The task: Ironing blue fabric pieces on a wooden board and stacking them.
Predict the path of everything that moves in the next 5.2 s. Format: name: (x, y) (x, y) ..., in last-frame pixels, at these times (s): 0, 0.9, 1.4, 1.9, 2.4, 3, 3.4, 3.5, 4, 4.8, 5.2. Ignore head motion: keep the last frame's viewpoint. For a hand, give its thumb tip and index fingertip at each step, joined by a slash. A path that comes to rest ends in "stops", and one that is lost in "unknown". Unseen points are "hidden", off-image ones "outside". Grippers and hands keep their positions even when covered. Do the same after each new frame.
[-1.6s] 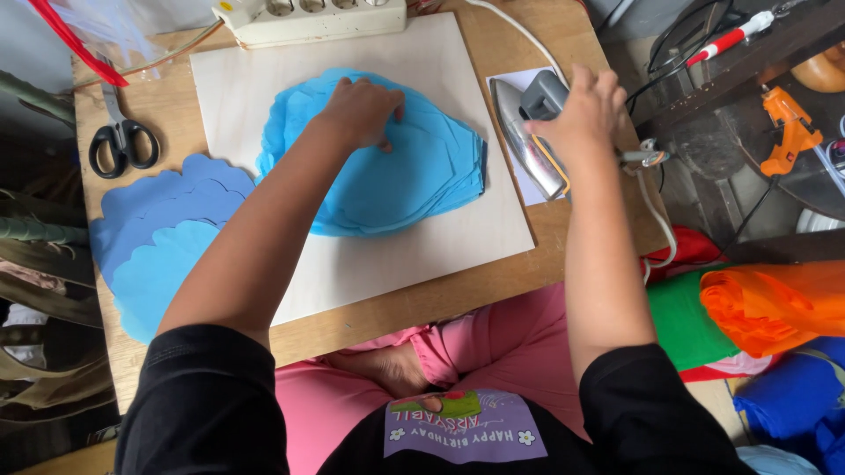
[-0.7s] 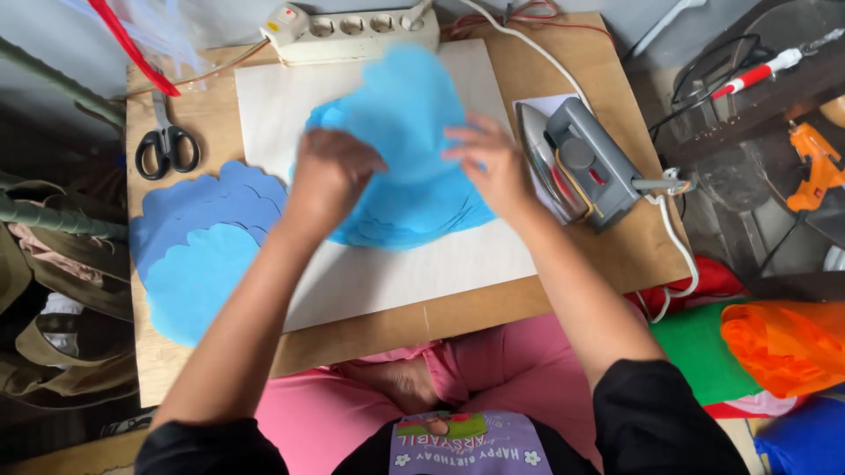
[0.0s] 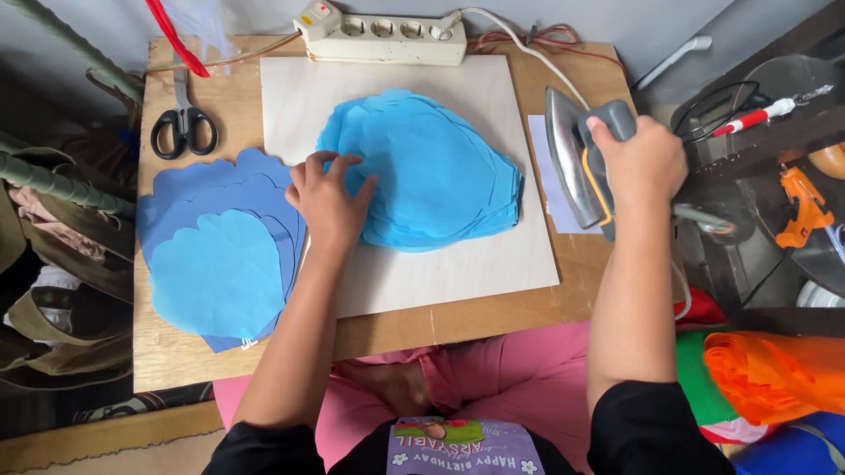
gray electric iron: (598, 161) (460, 190) (481, 229) (464, 173) (469, 157) (515, 151) (452, 188) (455, 184) (498, 234) (604, 127) (465, 172)
left hand: (370, 178)/(358, 162) (341, 182)/(346, 169) (342, 184)/(345, 170) (366, 171)/(309, 127) (397, 205)/(331, 136) (395, 206)/(365, 150) (320, 169)/(335, 147) (320, 171)/(335, 147) (343, 184)/(358, 159) (385, 196)/(372, 151) (381, 194)/(375, 177)
right hand: (590, 128)/(626, 143) (438, 184)/(474, 176) (460, 234)/(494, 218) (448, 171)/(481, 156) (440, 143)/(483, 134) (490, 130)/(530, 128) (434, 176)/(469, 166) (433, 185)/(466, 174) (485, 236)/(513, 215) (580, 96)/(625, 105) (449, 155)/(483, 147)

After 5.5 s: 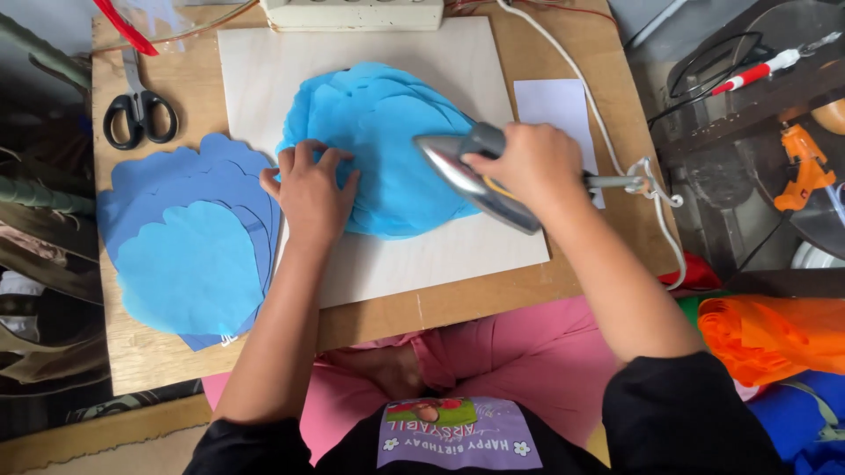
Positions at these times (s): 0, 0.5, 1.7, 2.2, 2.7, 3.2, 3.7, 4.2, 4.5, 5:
gray electric iron: (495, 172) (580, 146) (472, 180) (499, 160) (572, 150) (567, 147) (563, 149) (553, 145) stops
light blue fabric petal: (407, 161) (407, 161) (407, 161) (407, 161) (407, 161) (407, 161) (409, 199) (310, 209) (199, 221) (157, 275)
left hand: (351, 176)/(344, 161) (393, 128)/(400, 97) (394, 224)/(391, 228) (389, 226)/(391, 222) (390, 230)/(395, 224) (390, 227)/(395, 220) (380, 199)/(380, 193) (268, 171)/(267, 140) (113, 205)/(130, 200) (77, 294)/(90, 273)
right hand: (473, 160)/(511, 150) (569, 111)/(605, 129) (452, 167)/(486, 159) (480, 137)/(522, 140) (564, 110)/(595, 130) (563, 150)/(594, 139) (531, 130)/(569, 86) (370, 210)/(378, 189) (211, 282)/(210, 287) (216, 313)/(222, 318)

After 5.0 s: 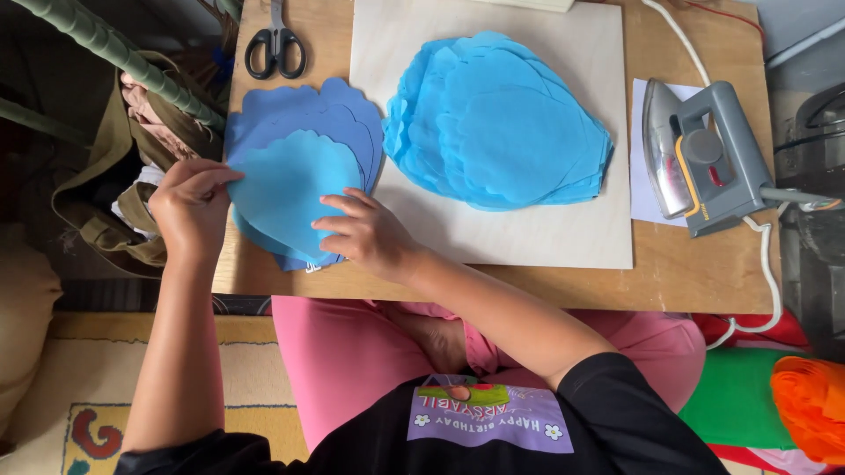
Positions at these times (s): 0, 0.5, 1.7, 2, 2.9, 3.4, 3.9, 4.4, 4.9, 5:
gray electric iron: (701, 156) (701, 156) (621, 127) (545, 131) (575, 126) (562, 140) (533, 165) (621, 187) (562, 123) (560, 117)
left hand: (221, 189)/(237, 174) (227, 204)/(232, 191) (470, 137)/(448, 124) (472, 163)/(451, 142) (477, 163)/(456, 139) (450, 43)/(463, 30) (464, 70)/(490, 77) (451, 102)/(460, 97) (511, 207)/(523, 179) (509, 206)/(520, 178)
right hand: (327, 238)/(331, 244) (337, 240)/(327, 248) (609, 94)/(659, 103) (525, 114)/(569, 113) (555, 92)/(603, 98) (539, 115)/(595, 114) (509, 157)/(557, 148) (603, 181)/(649, 172) (534, 107)/(583, 97) (536, 105)/(585, 95)

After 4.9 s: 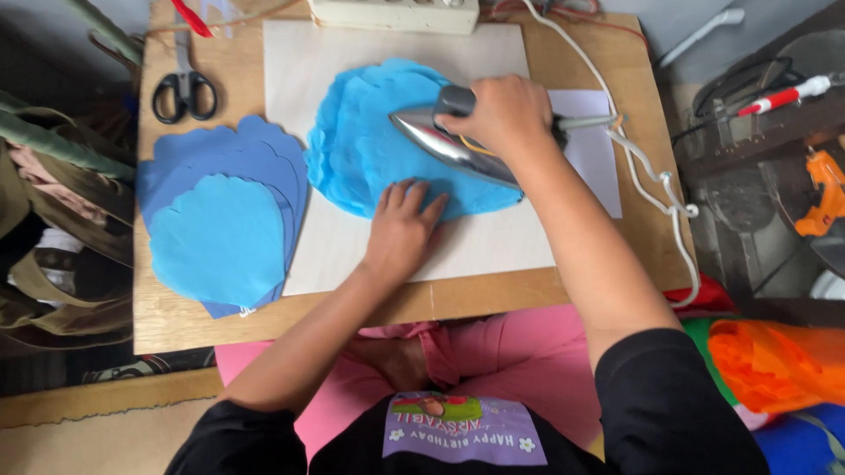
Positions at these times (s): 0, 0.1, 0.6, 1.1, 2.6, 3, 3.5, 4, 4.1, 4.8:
gray electric iron: (469, 135) (466, 128) (472, 124) (521, 133) (607, 149) (607, 149) (607, 149) (598, 146) (596, 144) (438, 141)
light blue fabric petal: (416, 158) (416, 158) (416, 158) (416, 158) (416, 158) (422, 178) (423, 124) (401, 138) stops
left hand: (435, 221)/(441, 192) (433, 221)/(438, 193) (436, 223)/(440, 195) (434, 224)/(439, 196) (442, 205)/(442, 198) (380, 146)/(387, 127) (392, 130)/(368, 99) (336, 134)/(323, 96) (324, 133)/(314, 100) (310, 138)/(278, 99)
right hand: (441, 121)/(485, 106) (443, 119)/(487, 104) (452, 115)/(496, 103) (498, 104)/(537, 108) (491, 156)/(508, 154) (453, 195)/(463, 192) (454, 215)/(459, 212) (585, 101)/(628, 94) (591, 108)/(622, 116) (402, 117)/(452, 118)

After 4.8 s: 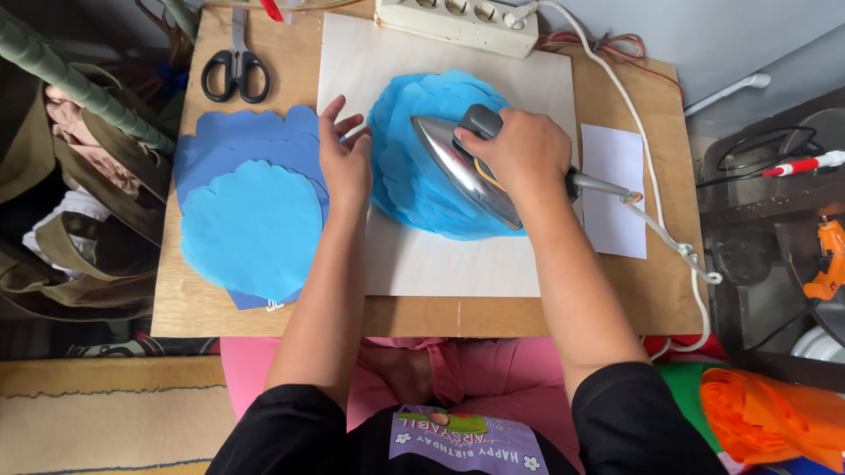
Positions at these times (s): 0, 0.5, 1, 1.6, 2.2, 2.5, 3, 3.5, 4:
gray electric iron: (486, 165) (474, 177) (501, 145) (497, 150) (612, 179) (629, 197) (631, 203) (629, 196) (648, 194)
light blue fabric petal: (429, 161) (429, 161) (429, 161) (429, 161) (429, 161) (476, 161) (476, 170) (481, 164) (466, 165)
left hand: (362, 140)/(341, 98) (366, 152)/(344, 96) (373, 149)/(355, 101) (414, 172)/(382, 95) (453, 123)/(471, 97) (468, 120)/(484, 99) (483, 126)/(502, 116) (515, 124)/(523, 107) (447, 126)/(437, 113)
right hand: (459, 137)/(506, 146) (447, 160)/(495, 157) (481, 131)/(527, 127) (479, 123)/(523, 130) (609, 138)/(636, 162) (635, 155)/(659, 186) (637, 184)/(661, 195) (626, 188)/(656, 189) (661, 153)/(682, 183)

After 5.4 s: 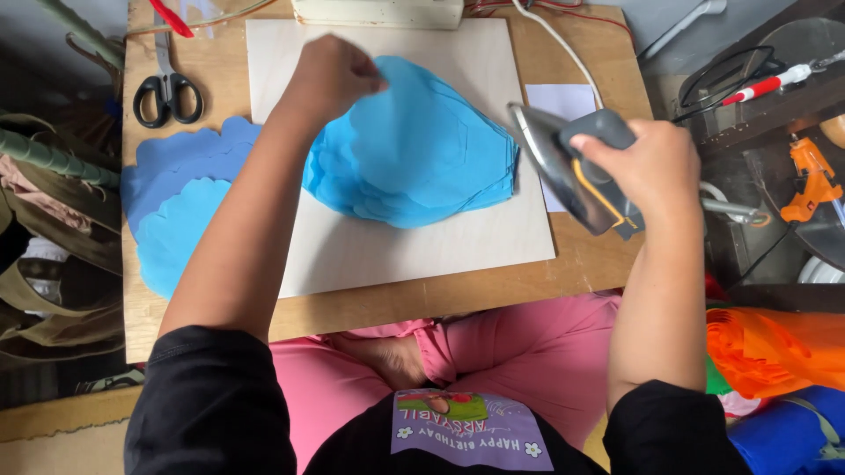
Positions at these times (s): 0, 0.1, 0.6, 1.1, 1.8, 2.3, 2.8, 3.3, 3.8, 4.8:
gray electric iron: (588, 169) (610, 160) (606, 123) (608, 117) (626, 107) (574, 129) (482, 148) (488, 150) (575, 148) (569, 149)
light blue fabric petal: (409, 132) (410, 91) (429, 181) (415, 157) (439, 145) (416, 148) (416, 148) (416, 148) (416, 148) (319, 186)
left hand: (378, 89)/(372, 77) (403, 61)/(405, 44) (390, 196)/(399, 184) (411, 183)/(418, 141) (480, 179)/(497, 127) (437, 196)/(434, 172) (430, 212)/(417, 178) (430, 223)/(418, 179) (431, 214)/(417, 180) (324, 114)/(330, 118)
right hand: (581, 145)/(609, 153) (609, 131)/(634, 147) (607, 93)/(631, 108) (609, 78)/(634, 93) (634, 66)/(657, 81) (564, 99)/(599, 105) (469, 128)/(504, 133) (471, 124)/(508, 136) (573, 110)/(600, 130) (385, 193)/(370, 146)

